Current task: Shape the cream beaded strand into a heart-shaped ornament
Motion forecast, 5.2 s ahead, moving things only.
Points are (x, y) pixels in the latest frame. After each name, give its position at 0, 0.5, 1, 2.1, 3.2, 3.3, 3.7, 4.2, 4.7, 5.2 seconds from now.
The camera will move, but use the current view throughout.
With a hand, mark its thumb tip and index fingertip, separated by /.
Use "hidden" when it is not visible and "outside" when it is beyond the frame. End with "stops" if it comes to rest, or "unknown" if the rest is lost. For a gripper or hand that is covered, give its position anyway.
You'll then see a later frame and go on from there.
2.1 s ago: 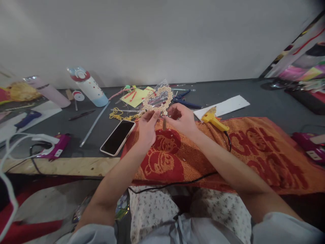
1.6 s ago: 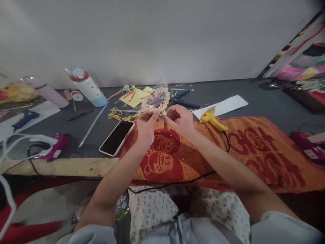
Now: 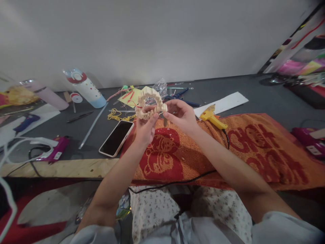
cream beaded heart ornament with small bell: (150, 104) (150, 113) (151, 110) (152, 106) (159, 110) (160, 110) (160, 110) (154, 106) stops
left hand: (159, 112)/(152, 110) (159, 117)/(150, 107) (160, 117)/(152, 112) (161, 113)/(156, 112) (163, 120)/(159, 118) (163, 120)/(160, 118) (163, 120)/(160, 119) (161, 113)/(156, 114) stops
right hand: (162, 114)/(163, 107) (163, 116)/(160, 106) (165, 116)/(160, 106) (164, 114)/(165, 113) (168, 124)/(161, 117) (168, 124)/(162, 119) (169, 124)/(162, 118) (165, 117)/(167, 116) stops

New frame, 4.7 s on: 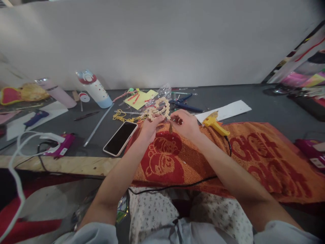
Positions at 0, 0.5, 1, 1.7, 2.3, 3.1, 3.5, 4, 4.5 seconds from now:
cream beaded heart ornament with small bell: (159, 109) (158, 110) (157, 109) (157, 109) (157, 111) (155, 113) (169, 125) (172, 126) (173, 126)
left hand: (165, 117)/(160, 118) (165, 116)/(160, 118) (166, 116)/(160, 117) (164, 117)/(160, 114) (164, 117)/(160, 113) (163, 118)/(157, 112) (168, 131)/(164, 116) (168, 128)/(166, 118) (169, 130)/(168, 118)
right hand: (170, 120)/(170, 120) (170, 119)/(170, 119) (169, 119)/(170, 118) (170, 117)/(170, 114) (169, 118)/(169, 113) (171, 119)/(171, 104) (168, 121)/(168, 114) stops

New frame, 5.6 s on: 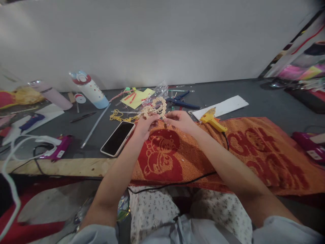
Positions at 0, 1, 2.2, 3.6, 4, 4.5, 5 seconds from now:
cream beaded heart ornament with small bell: (154, 108) (155, 108) (165, 118) (166, 104) stops
left hand: (161, 116)/(157, 117) (161, 117)/(157, 117) (166, 128)/(163, 125) (163, 119)/(162, 118) (164, 121)/(164, 119) (164, 120)/(164, 121) (167, 120)/(164, 118)
right hand: (163, 120)/(163, 119) (164, 121)/(163, 118) (169, 119)/(174, 121) (172, 105)/(172, 106) (167, 113)/(174, 109) (165, 114)/(174, 109) (170, 112)/(174, 107)

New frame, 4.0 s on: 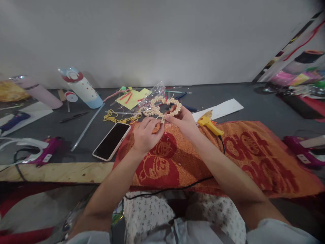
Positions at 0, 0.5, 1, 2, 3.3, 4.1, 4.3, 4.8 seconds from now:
cream beaded heart ornament with small bell: (165, 107) (165, 108) (165, 107) (166, 109) (154, 109) (153, 110) (153, 111) (151, 109)
left hand: (162, 124)/(161, 123) (161, 124)/(161, 124) (164, 123)/(161, 120) (163, 122)/(158, 117) (159, 119)/(153, 115) (161, 120)/(156, 117) (161, 119)/(156, 117) (161, 117)/(154, 115)
right hand: (165, 116)/(172, 112) (162, 118)/(172, 112) (167, 116)/(171, 110) (169, 117)/(169, 111) (157, 124)/(161, 123) (160, 125)/(163, 129) (160, 125)/(165, 130) (158, 125)/(160, 123)

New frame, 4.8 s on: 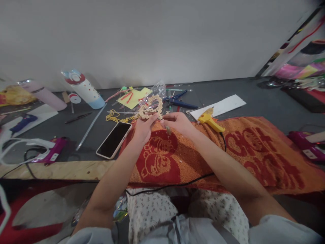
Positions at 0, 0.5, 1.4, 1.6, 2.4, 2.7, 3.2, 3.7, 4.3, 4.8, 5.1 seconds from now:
cream beaded heart ornament with small bell: (151, 108) (152, 109) (150, 107) (147, 105) (155, 109) (159, 111) (161, 106) (163, 104) stops
left hand: (160, 114)/(154, 113) (162, 116)/(156, 115) (154, 111)/(151, 116) (151, 110)/(149, 113) (162, 117)/(157, 115) (165, 120)/(160, 117) (164, 119)/(157, 113) (163, 120)/(158, 118) (160, 118)/(160, 119) (162, 122)/(160, 129) (156, 123)/(157, 114)
right hand: (159, 123)/(161, 121) (160, 120)/(162, 124) (160, 126)/(165, 133) (161, 130)/(165, 135) (165, 115)/(166, 117) (163, 121)/(166, 121) (164, 115)/(167, 118) (165, 112)/(168, 116) (169, 108)/(172, 115) (169, 109)/(173, 115) (167, 112)/(170, 116)

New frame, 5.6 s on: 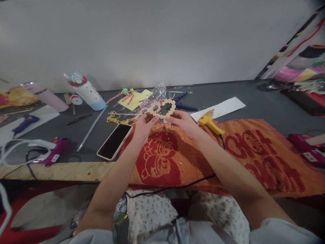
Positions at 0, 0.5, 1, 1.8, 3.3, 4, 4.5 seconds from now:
cream beaded heart ornament with small bell: (164, 108) (161, 111) (166, 113) (161, 112) (166, 114) (174, 123) (173, 117)
left hand: (160, 116)/(156, 116) (160, 116)/(155, 118) (163, 121)/(158, 119) (159, 116)/(153, 119) (163, 119)/(157, 120) (169, 127)/(165, 125) (168, 125)/(165, 122)
right hand: (165, 118)/(169, 120) (171, 117)/(180, 116) (174, 118)/(169, 117) (185, 105)/(181, 108) (181, 104)/(177, 107) (179, 107)/(182, 113) (173, 100)/(175, 107)

